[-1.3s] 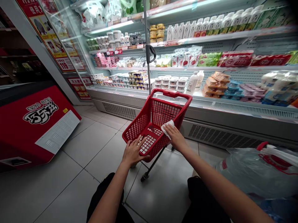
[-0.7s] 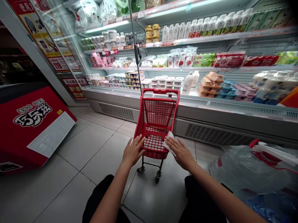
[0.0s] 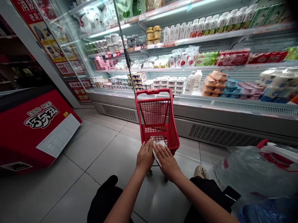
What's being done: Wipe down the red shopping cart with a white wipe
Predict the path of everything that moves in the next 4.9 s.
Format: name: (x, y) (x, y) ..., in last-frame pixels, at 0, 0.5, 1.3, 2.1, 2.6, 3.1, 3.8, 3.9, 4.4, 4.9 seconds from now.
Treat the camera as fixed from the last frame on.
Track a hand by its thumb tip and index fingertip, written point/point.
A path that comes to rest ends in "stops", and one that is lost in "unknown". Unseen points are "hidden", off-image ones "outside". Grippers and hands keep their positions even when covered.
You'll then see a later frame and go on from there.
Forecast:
red shopping cart: (157, 124) (155, 125) (150, 125) (150, 126) (152, 127) (154, 127) (153, 129) (152, 129) (151, 130) (154, 130)
white wipe: (160, 147) (174, 145) (172, 141) (179, 134) (170, 149) (169, 148) (184, 148) (185, 147) (177, 146) (184, 146)
left hand: (152, 151)/(153, 138) (162, 158)/(170, 146) (161, 161)/(168, 145) (163, 163)/(167, 145) (153, 150)/(158, 136) (161, 147)/(166, 135) (165, 149)/(166, 134) (159, 146)/(160, 132) (158, 151)/(158, 134) (160, 151)/(163, 135)
right hand: (162, 159)/(154, 147) (169, 153)/(168, 141) (178, 145)/(175, 134) (181, 144)/(179, 133) (174, 156)/(167, 145) (169, 153)/(168, 142) (182, 148)/(178, 141) (183, 149)/(179, 141) (175, 147)/(171, 141) (184, 146)/(179, 141)

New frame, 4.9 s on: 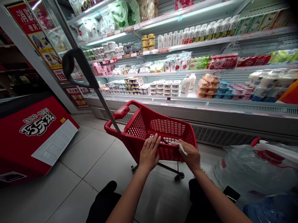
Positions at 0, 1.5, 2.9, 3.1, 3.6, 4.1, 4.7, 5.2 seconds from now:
white wipe: (182, 147) (159, 140) (160, 140) (171, 142) (153, 138) (158, 141) (154, 138) (173, 144)
left hand: (158, 153)/(160, 138) (151, 149)/(154, 134) (155, 148)/(155, 134) (148, 148)/(151, 134) (144, 145)/(147, 131) (140, 146)/(144, 132) (147, 145)/(152, 132) (149, 148)/(152, 133)
right hand: (181, 148)/(177, 142) (163, 146)/(157, 138) (162, 148)/(157, 139) (175, 149)/(170, 141) (155, 145)/(150, 134) (163, 145)/(155, 137) (158, 145)/(152, 135) (176, 149)/(170, 138)

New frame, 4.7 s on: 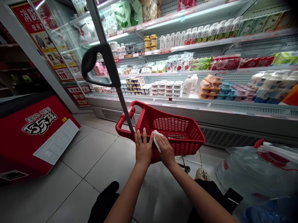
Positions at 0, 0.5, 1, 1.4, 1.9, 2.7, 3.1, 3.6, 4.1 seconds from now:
red shopping cart: (159, 131) (155, 131) (150, 130) (149, 128) (147, 129) (144, 127) (144, 128) (146, 129) (143, 130)
white wipe: (157, 138) (175, 145) (175, 146) (168, 142) (164, 148) (159, 149) (172, 137) (156, 153) (157, 151)
left hand: (149, 145)/(154, 132) (151, 148)/(154, 133) (147, 146)/(151, 132) (157, 151)/(161, 135) (155, 145)/(151, 133) (151, 151)/(148, 139) (151, 152)/(152, 139) (144, 155)/(149, 143) (151, 151)/(147, 140)
right hand: (161, 145)/(155, 135) (178, 149)/(173, 138) (177, 148)/(172, 139) (174, 151)/(166, 139) (173, 159)/(163, 147) (167, 166)/(154, 154) (181, 150)/(171, 141) (168, 163)/(155, 156) (164, 165)/(153, 158)

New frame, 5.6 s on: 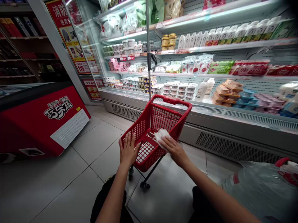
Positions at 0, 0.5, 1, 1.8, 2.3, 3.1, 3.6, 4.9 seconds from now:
white wipe: (162, 136) (164, 132) (168, 130) (181, 124) (185, 124) (174, 131) (181, 125) (161, 135)
left hand: (140, 144)/(135, 133) (148, 150)/(145, 137) (145, 152)/(148, 141) (152, 149)/(152, 137) (154, 149)/(153, 137) (166, 149)/(164, 136) (164, 152)/(164, 137) (156, 157)/(159, 142)
right hand: (170, 148)/(159, 142) (172, 144)/(163, 137) (170, 135)/(163, 131) (188, 136)/(178, 126) (191, 136)/(181, 126) (184, 142)/(173, 134) (188, 139)/(177, 130) (167, 146)/(159, 138)

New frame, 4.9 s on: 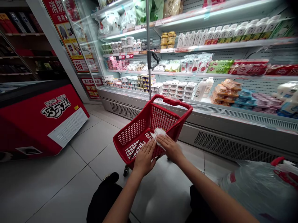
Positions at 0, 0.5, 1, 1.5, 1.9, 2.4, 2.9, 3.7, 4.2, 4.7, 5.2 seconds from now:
red shopping cart: (151, 131) (155, 129) (156, 128) (155, 128) (154, 126) (155, 125) (159, 125) (162, 125) (162, 123) (165, 124) (166, 124)
white wipe: (159, 134) (161, 133) (170, 126) (156, 137) (152, 139) (161, 136) (173, 144) (175, 145) (178, 144) (168, 147) (172, 145)
left hand: (154, 157)/(157, 142) (149, 152)/(149, 140) (152, 152)/(151, 139) (154, 154)/(153, 140) (149, 157)/(144, 142) (149, 153)/(148, 138) (152, 154)/(152, 140) (160, 160)/(160, 144) (154, 152)/(157, 140) (162, 155)/(163, 139) (161, 147)/(165, 134)
right hand: (165, 145)/(157, 138) (167, 144)/(158, 136) (175, 136)/(169, 127) (164, 148)/(153, 140) (159, 151)/(148, 143) (168, 148)/(157, 140) (180, 159)/(170, 146) (181, 160)/(172, 145) (185, 159)/(177, 145) (174, 161)/(165, 145) (178, 162)/(168, 147)

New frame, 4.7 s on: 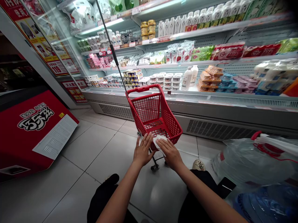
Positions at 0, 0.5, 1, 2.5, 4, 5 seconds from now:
red shopping cart: (154, 119) (156, 119) (159, 120) (150, 122) (146, 127) (147, 126)
white wipe: (160, 141) (163, 139) (170, 141) (167, 132) (163, 131) (141, 130)
left hand: (155, 149)/(153, 134) (153, 142)/(155, 129) (149, 136)/(154, 126) (151, 141)/(154, 126) (137, 141)/(138, 129) (136, 140)/(135, 125)
right hand: (167, 153)/(156, 140) (170, 154)/(159, 141) (178, 155)/(167, 144) (170, 143)/(164, 131) (162, 139)/(160, 128) (143, 143)/(136, 131)

